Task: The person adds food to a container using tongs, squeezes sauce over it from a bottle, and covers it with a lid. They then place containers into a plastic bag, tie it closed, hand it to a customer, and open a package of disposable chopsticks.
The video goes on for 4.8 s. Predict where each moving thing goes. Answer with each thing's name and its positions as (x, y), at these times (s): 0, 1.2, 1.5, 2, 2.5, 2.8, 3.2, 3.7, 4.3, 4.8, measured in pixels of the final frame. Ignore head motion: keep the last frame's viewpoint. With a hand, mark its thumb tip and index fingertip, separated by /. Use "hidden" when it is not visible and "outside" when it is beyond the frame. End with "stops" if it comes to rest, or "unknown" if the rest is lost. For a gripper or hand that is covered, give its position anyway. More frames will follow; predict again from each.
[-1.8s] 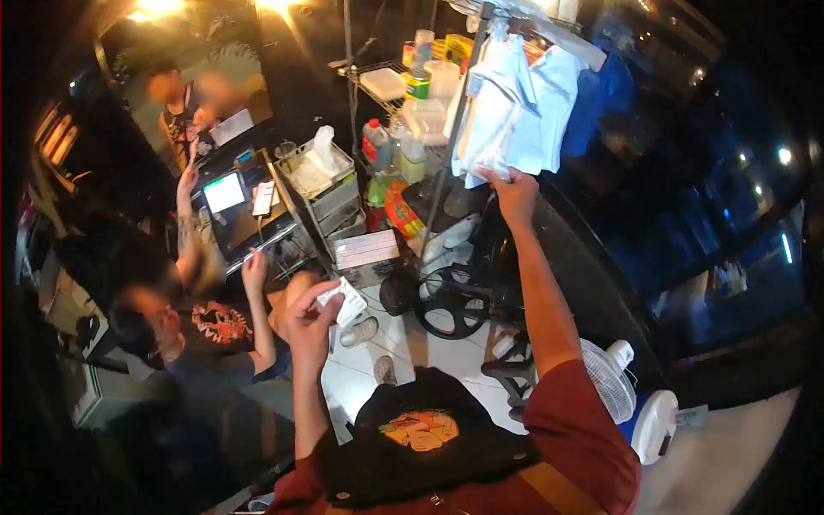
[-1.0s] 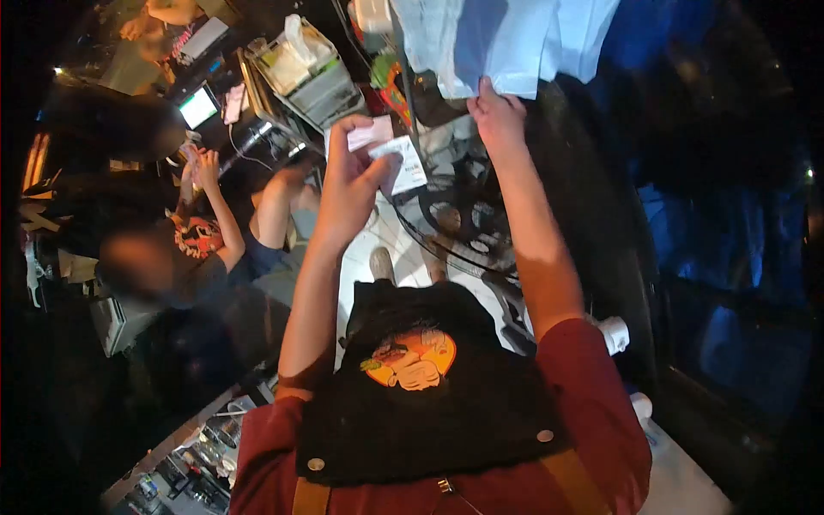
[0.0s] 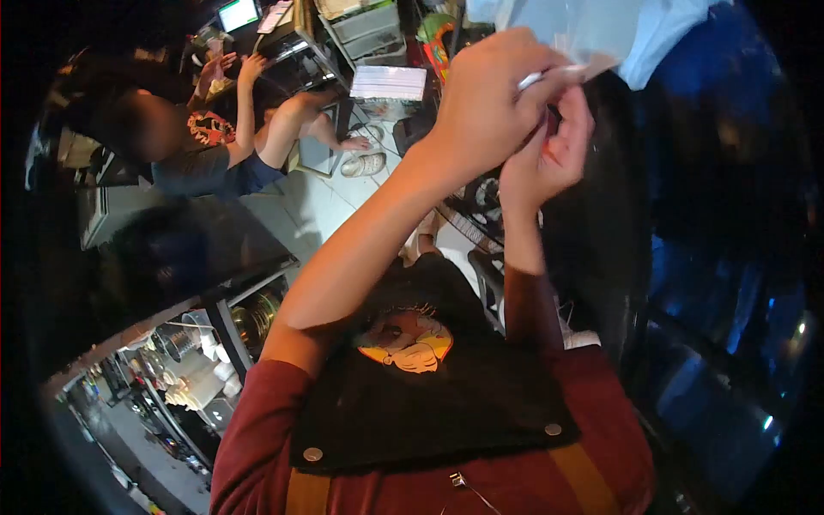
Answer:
white paper receipt: (530, 81) (298, 478) (306, 490) (311, 510) (291, 508) (283, 509) (279, 509) outside outside (292, 513)
white plastic bag: (577, 32) (289, 462) (291, 481) (294, 500) (281, 503) (273, 502) (259, 500) (267, 500) outside outside
left hand: (561, 78)/(564, 69) (291, 472)/(290, 474) (295, 483)/(297, 482) (306, 507)/(305, 506) (284, 505)/(285, 503) (275, 504)/(276, 504) (271, 503)/(274, 503) outside/(275, 514) outside (283, 510)/(290, 511)
right hand: (533, 103)/(565, 86) (284, 458)/(285, 451) (286, 485)/(290, 481) (286, 499)/(288, 497) (278, 505)/(276, 501) (271, 503)/(268, 498) (243, 500)/(246, 498) (251, 480)/(252, 479) (268, 506)/(267, 506) outside

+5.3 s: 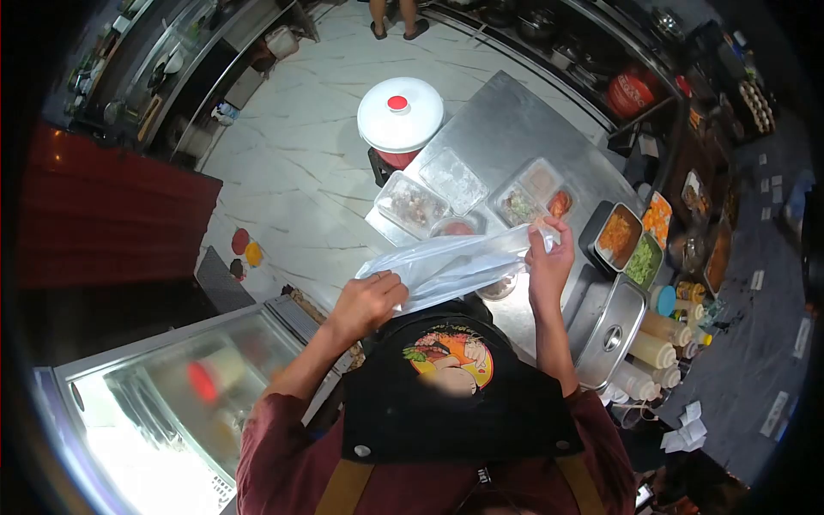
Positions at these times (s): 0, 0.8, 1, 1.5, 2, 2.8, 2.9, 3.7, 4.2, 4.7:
white paper receipt: (354, 254) (271, 242) (372, 209) (601, 259) (554, 269) hidden hidden hidden hidden hidden
white plastic bag: (451, 265) (368, 260) (412, 247) (566, 283) (538, 297) (553, 295) (548, 294) (552, 299) (554, 286) (547, 310)
round clear lidded food tub: (497, 282) (488, 272) (496, 275) (623, 352) (552, 312) hidden hidden hidden (572, 292) (550, 291)
left hand: (395, 303)/(398, 299) (287, 238)/(287, 213) (386, 204)/(388, 178) (605, 262)/(605, 246) (569, 280)/(563, 275) (547, 307)/(555, 300) (543, 298)/(549, 291) (515, 267)/(516, 276) (529, 302)/(536, 301) (487, 308)/(480, 326)
right hand: (531, 230)/(544, 222) (478, 295)/(492, 248) (496, 299)/(518, 256) (613, 373)/(666, 336) (530, 328)/(551, 298) (535, 303)/(552, 291) (531, 309)/(547, 290) (554, 308)/(583, 288) (567, 287)/(594, 278) (541, 303)/(572, 278)

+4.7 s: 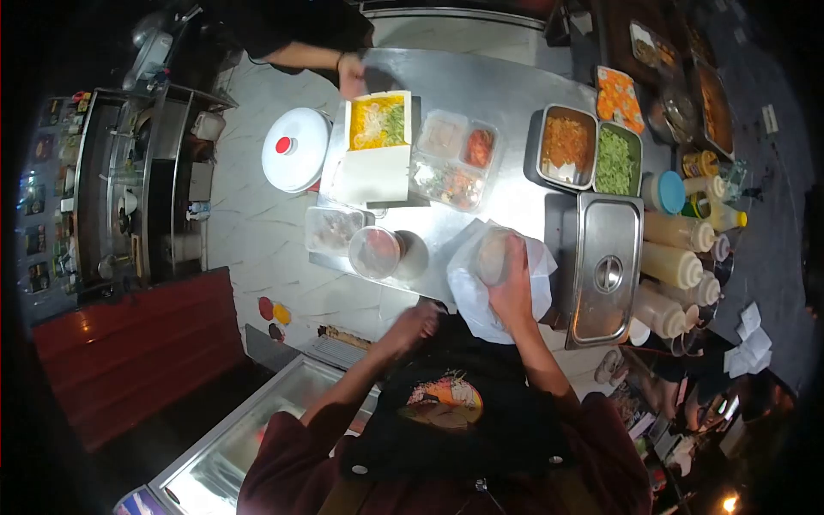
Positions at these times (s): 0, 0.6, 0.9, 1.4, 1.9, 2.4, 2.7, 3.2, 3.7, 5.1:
white paper receipt: hidden hidden hidden (357, 313) (358, 322) (364, 305) (378, 293) (381, 293) (369, 297) (386, 330)
white plastic bag: (496, 283) (491, 280) (471, 275) (455, 292) (400, 312) (412, 307) (447, 292) (475, 294) (478, 299) (498, 316)
round clear lidded food tub: (496, 256) (506, 262) (501, 274) (504, 293) hidden hidden hidden hidden hidden hidden
round clear lidded food tub: (375, 252) (375, 252) (375, 252) (375, 252) (366, 254) (415, 271) (471, 296) (441, 289) (438, 279) (516, 349)
left hand: (430, 305)/(433, 324) (438, 277)/(428, 268) (420, 305)/(401, 293) (390, 315)/(369, 317) (383, 323)/(364, 326) (387, 308)/(375, 311) (406, 294)/(385, 302) (418, 293)/(391, 305) (404, 289)/(379, 301) (427, 309)/(405, 320)
right hand: (489, 275)/(510, 233) (489, 288)/(509, 248) (497, 297)/(497, 253) (510, 322)/(520, 271) (359, 280)/(328, 248) (400, 319)/(359, 247) (447, 344)/(439, 292) (451, 311)/(423, 268) (451, 274)/(442, 258) (701, 400)/(698, 392)

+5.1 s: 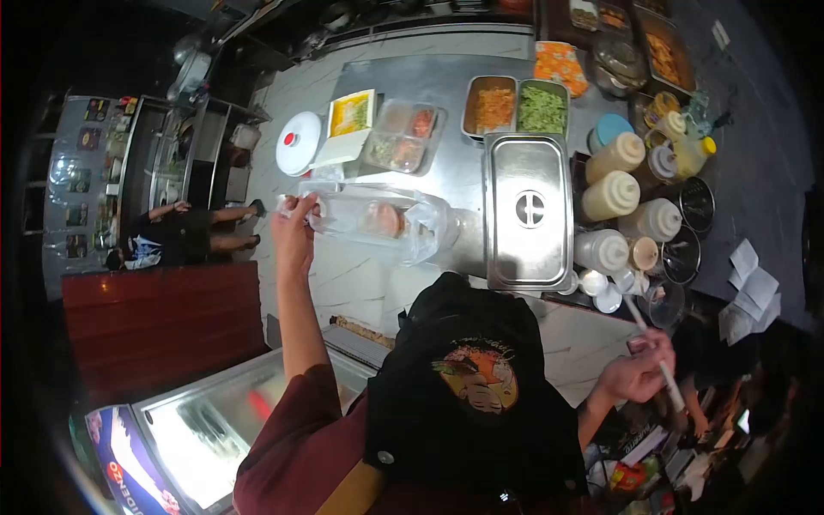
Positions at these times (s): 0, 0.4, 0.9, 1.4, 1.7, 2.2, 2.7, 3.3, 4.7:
white plastic bag: (380, 219) (368, 228) (386, 221) (392, 228) (402, 230) (381, 226) (386, 227) (345, 224) (384, 199)
wrapped pair of chopsticks: (654, 353) (294, 218) (387, 212) hidden hidden hidden hidden hidden hidden
left hand: (312, 196)/(299, 205) (313, 209)/(303, 217) (385, 209)/(387, 199) (419, 239)/(422, 217) (430, 242)/(428, 221) (392, 236)/(399, 221) (419, 223)/(424, 202) (295, 211)/(291, 202) (365, 191)/(372, 187)
right hand: (662, 350)/(657, 339) (380, 226)/(373, 219) (428, 232)/(425, 220) (422, 250)/(421, 239) (453, 253)/(449, 248) (428, 265)/(427, 247) (430, 248)/(414, 239) (427, 245)/(423, 233) (379, 209)/(388, 210)

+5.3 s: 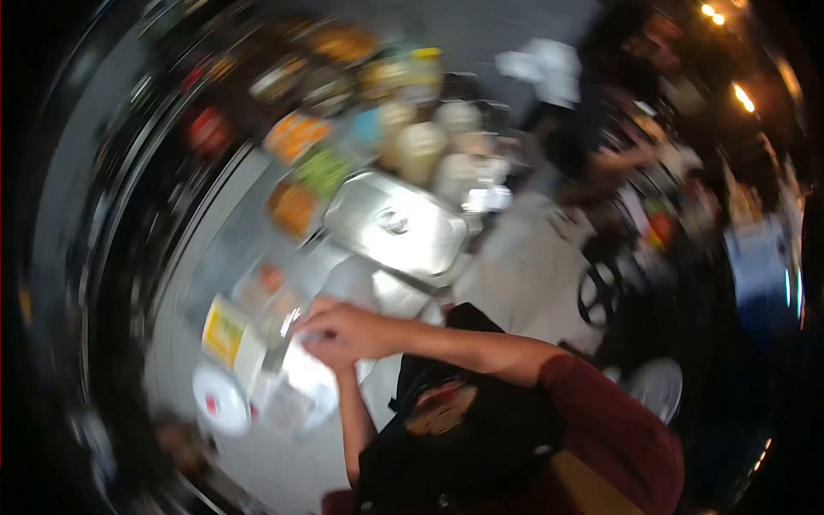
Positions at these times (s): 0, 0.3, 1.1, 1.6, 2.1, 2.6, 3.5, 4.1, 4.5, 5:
white paper receipt: hidden (371, 369) (757, 159) hidden hidden hidden hidden hidden hidden hidden
white plastic bag: (337, 303) (445, 360) (729, 208) (700, 114) (692, 94) (686, 89) (710, 53) hidden hidden hidden
green and clear pack of disposable chopsticks: hidden hidden hidden hidden hidden hidden hidden hidden (723, 143) (686, 208)
left hand: (319, 322)/(314, 315) (353, 338)/(359, 353) (762, 153)/(757, 158) (721, 91)/(718, 94) (707, 69)/(706, 71) (697, 66)/(692, 62) (705, 113)/(697, 97) (765, 123)/(776, 111) (721, 154)/(717, 140) (685, 191)/(680, 191)
right hand: (318, 351)/(302, 341) (418, 384)/(389, 343) (707, 216)/(700, 203) (691, 220)/(684, 219) (692, 198)/(693, 198) (748, 160)/(751, 161) unknown

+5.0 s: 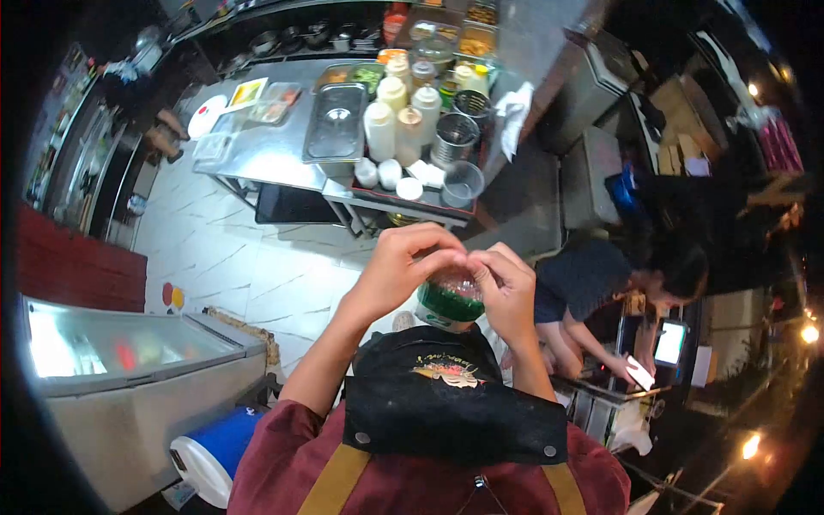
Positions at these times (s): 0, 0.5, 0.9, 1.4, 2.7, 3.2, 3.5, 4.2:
green and clear pack of disposable chopsticks: (451, 294) (395, 199) (402, 151) (423, 134) (390, 150) (432, 139) (440, 147) (439, 172)
clear empty plastic cup: (462, 183) (462, 183) (462, 183) (462, 183) (462, 183) (452, 171) (455, 181) (458, 200)
left hand: (458, 255)/(456, 253) (384, 163)/(381, 172) (352, 144)/(356, 151) (394, 169)/(427, 154) (365, 152)/(407, 152) (426, 154)/(434, 147) (421, 135)/(418, 151) (423, 152)/(419, 164)
right hand: (470, 263)/(469, 259) (399, 190)/(400, 176) (425, 117)/(423, 114) (461, 106)/(456, 114) (468, 160)/(463, 152) (429, 120)/(447, 111) (448, 128)/(453, 122) (467, 162)/(452, 156)

